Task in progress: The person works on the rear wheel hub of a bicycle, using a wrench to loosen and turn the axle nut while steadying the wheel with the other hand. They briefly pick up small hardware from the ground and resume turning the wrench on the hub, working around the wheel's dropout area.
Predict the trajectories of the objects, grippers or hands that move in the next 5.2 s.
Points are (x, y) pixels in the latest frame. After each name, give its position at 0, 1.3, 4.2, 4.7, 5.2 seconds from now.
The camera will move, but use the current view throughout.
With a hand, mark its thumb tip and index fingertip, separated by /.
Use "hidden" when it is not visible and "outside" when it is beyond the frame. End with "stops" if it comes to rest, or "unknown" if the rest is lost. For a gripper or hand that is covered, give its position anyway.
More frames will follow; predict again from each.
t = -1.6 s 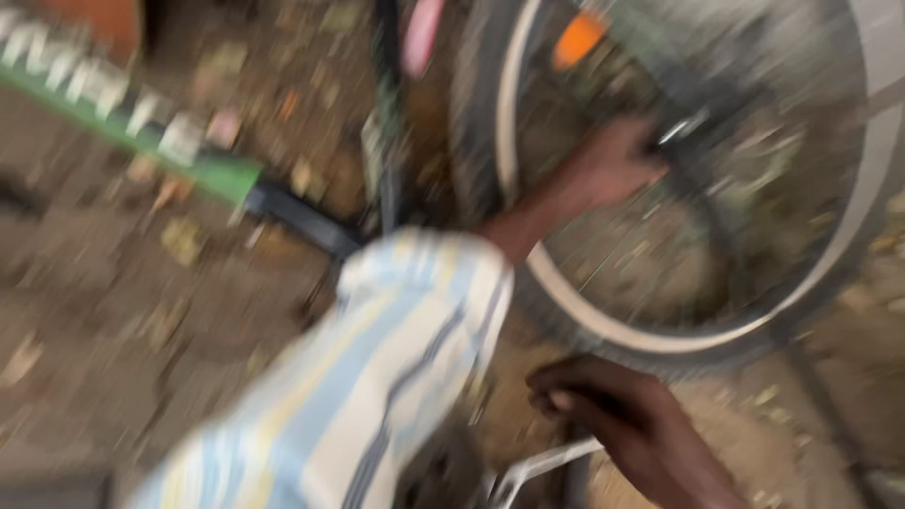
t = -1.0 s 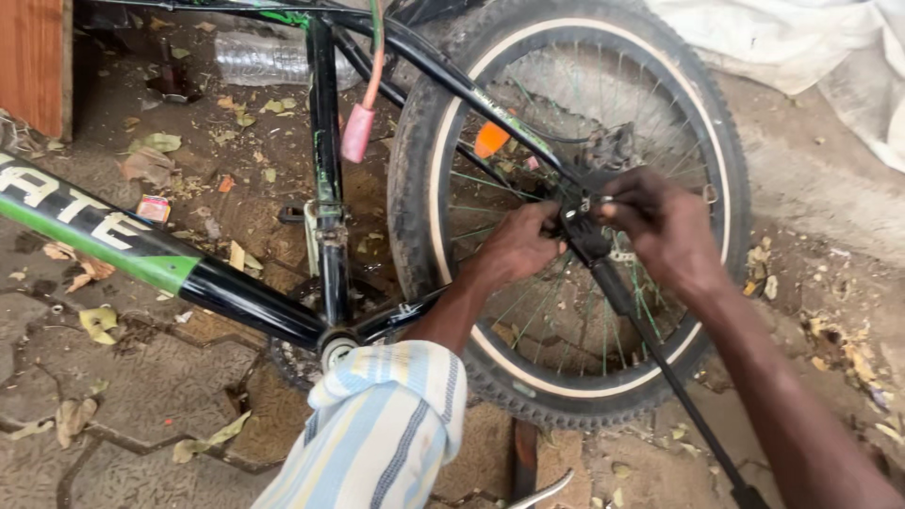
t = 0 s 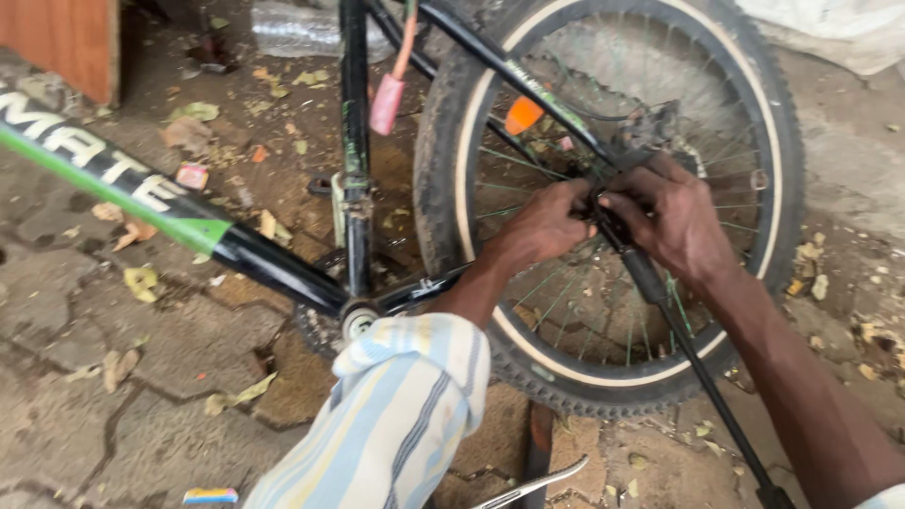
right hand: (608, 201)/(613, 188) (660, 189)/(613, 186) unknown

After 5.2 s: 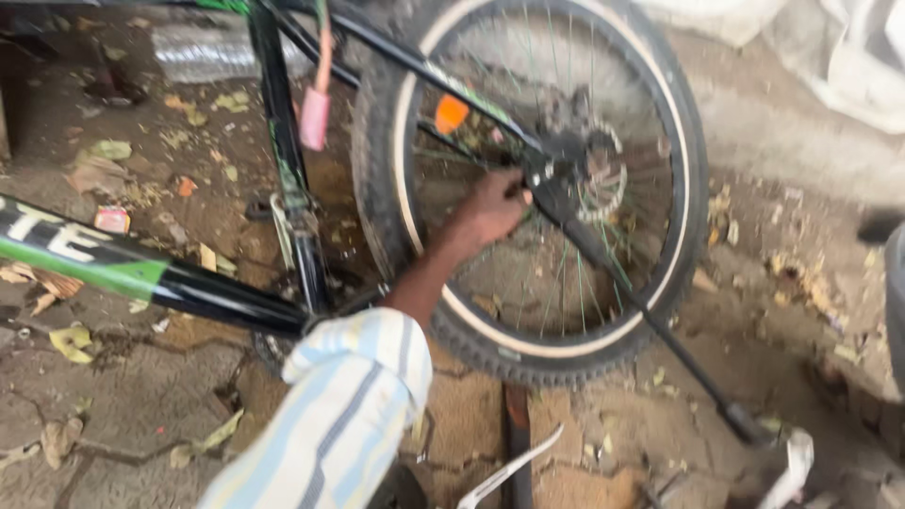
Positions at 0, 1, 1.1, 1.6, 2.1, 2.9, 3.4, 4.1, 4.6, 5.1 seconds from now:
silver ring wrench: (785, 484) (630, 189) (614, 184) (593, 208) (618, 181) (607, 108) (542, 82) (563, 87) (611, 135) (538, 86)
left hand: (530, 194)/(532, 186) (536, 209)/(544, 168) (526, 209)/(526, 174) (531, 209)/(541, 172) (549, 226)/(546, 176) (552, 225)/(546, 177) (545, 233)/(536, 182) (556, 227)/(552, 177) (555, 226)/(550, 175) (551, 231)/(539, 177)
right hand: (716, 452)/(709, 454) (587, 181)/(593, 196) (591, 178)/(585, 180) (583, 195)/(579, 197) (589, 179)/(586, 191) (599, 117)/(594, 128) (552, 128)/(559, 126) (551, 129)/(558, 124) (593, 155)/(602, 166) (531, 124)/(536, 119)

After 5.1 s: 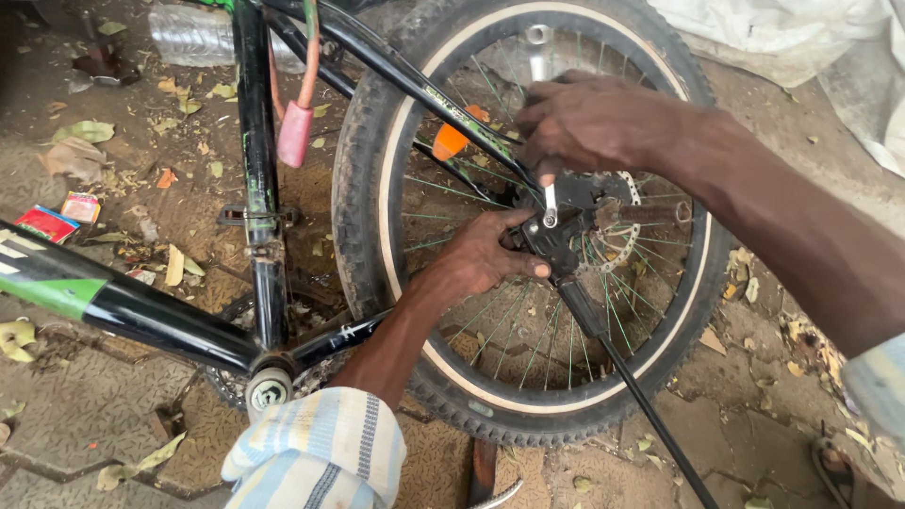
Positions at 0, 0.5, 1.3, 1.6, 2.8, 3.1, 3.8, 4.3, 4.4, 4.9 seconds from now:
silver ring wrench: (544, 127) (620, 186) (625, 199) (578, 132) (578, 132) (571, 146) (625, 195) (565, 138) (570, 141) (572, 146)
left hand: (544, 282)/(540, 217) (544, 280)/(545, 221) (546, 279)/(550, 225) (537, 282)/(539, 225) (542, 283)/(537, 223) (544, 282)/(545, 225) (549, 275)/(541, 235) (535, 223)/(535, 232) (542, 236)/(533, 243) (556, 273)/(543, 232)
right hand: (534, 164)/(542, 157) (601, 198)/(601, 208) (607, 206)/(601, 221) (562, 174)/(574, 169) (564, 179)/(563, 174) (556, 177)/(559, 173) (599, 202)/(605, 219) (544, 177)/(568, 175) (545, 176)/(579, 173) (553, 206)/(546, 202)

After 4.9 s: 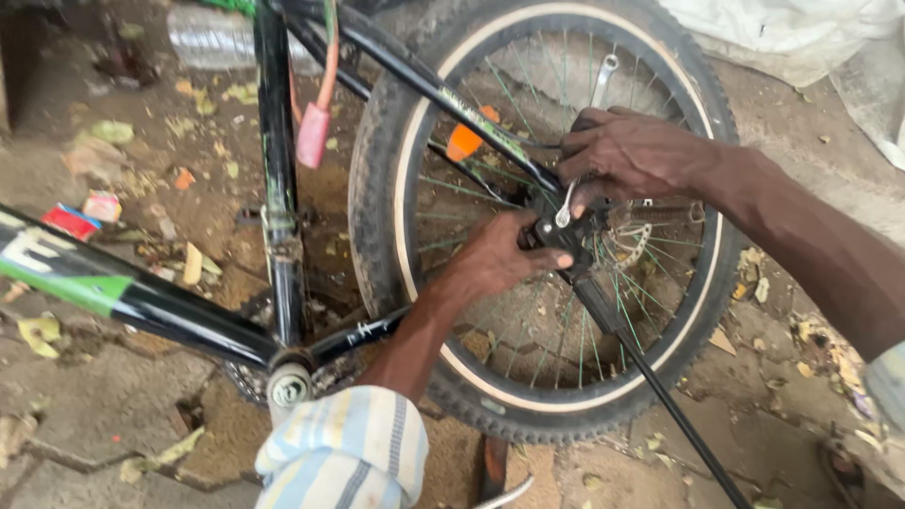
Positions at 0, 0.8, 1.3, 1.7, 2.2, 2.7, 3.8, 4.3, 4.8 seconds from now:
silver ring wrench: (585, 141) (584, 148) (596, 150) (635, 199) (636, 194) (638, 225) (608, 281) (633, 269) (633, 252)
left hand: (569, 269)/(555, 228) (561, 241)/(559, 206) (574, 240)/(564, 201) (568, 246)/(553, 227) (575, 272)/(558, 218) (529, 198)/(514, 251) (546, 214)/(530, 242) (542, 209)/(534, 235) (561, 267)/(550, 210)
right hand: (567, 201)/(559, 198) (587, 102)/(592, 109) (600, 126)/(600, 122) (662, 170)/(663, 184) (671, 186)/(661, 190) (678, 236)/(675, 239) (624, 297)/(627, 299) (655, 288)/(641, 291) (650, 262)/(653, 282)

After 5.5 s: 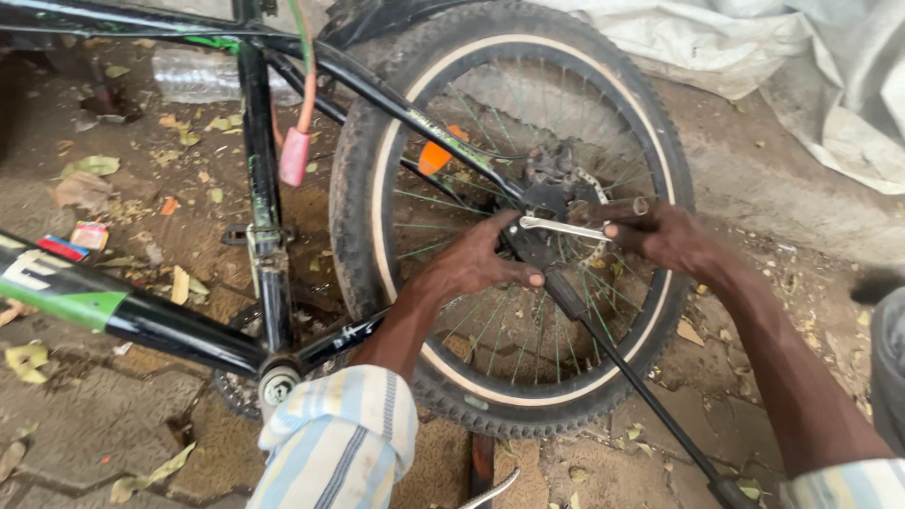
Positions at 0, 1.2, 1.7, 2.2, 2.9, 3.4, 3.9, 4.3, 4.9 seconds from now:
silver ring wrench: (597, 233) (593, 236) (584, 258) (598, 241) (596, 238) (592, 244) (606, 249) (599, 229) (596, 236)
right hand: (612, 233)/(607, 231) (604, 239)/(606, 242) (605, 267)/(615, 304) (617, 254)/(628, 287) (611, 241)/(617, 263) (606, 250)/(604, 264) (621, 251)/(619, 262) (604, 233)/(601, 228) (609, 238)/(635, 269)

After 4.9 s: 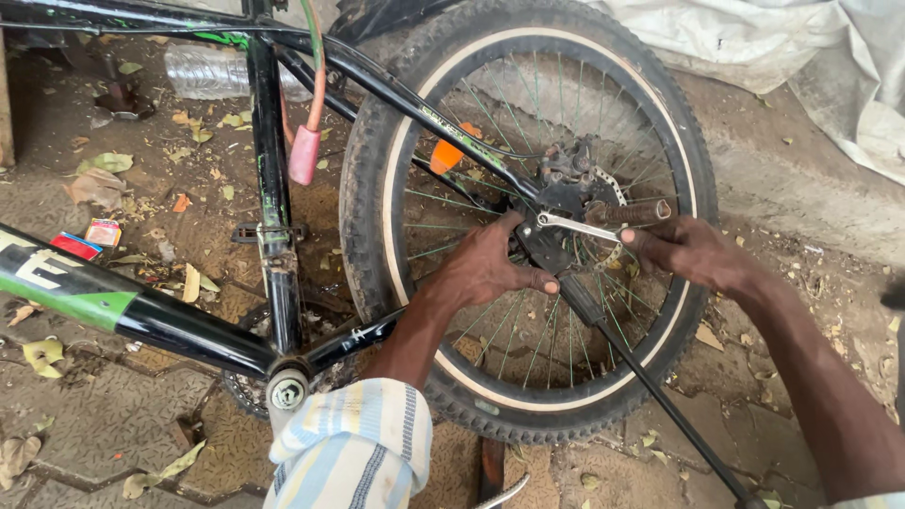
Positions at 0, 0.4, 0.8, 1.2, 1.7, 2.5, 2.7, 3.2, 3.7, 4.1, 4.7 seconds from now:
silver ring wrench: (614, 236) (612, 232) (610, 240) (592, 266) (610, 238) (588, 268) (594, 259) (608, 241) (609, 236) (608, 243) (592, 267)
left hand: (555, 297)/(531, 218) (553, 300)/(540, 217) (555, 298)/(537, 216) (559, 295)/(547, 206) (554, 300)/(534, 216) (558, 296)/(537, 213) (555, 299)/(526, 208) (556, 298)/(524, 217) (557, 300)/(523, 215) (562, 298)/(524, 218) (557, 292)/(525, 205)
right hand: (627, 239)/(654, 271) (621, 238)/(632, 255) (620, 240)/(625, 259) (604, 271)/(613, 314) (624, 233)/(608, 218) (608, 274)/(623, 313) (615, 266)/(621, 307) (610, 240)/(609, 235) (616, 238)/(634, 264) (615, 240)/(618, 258) (602, 271)/(619, 323)

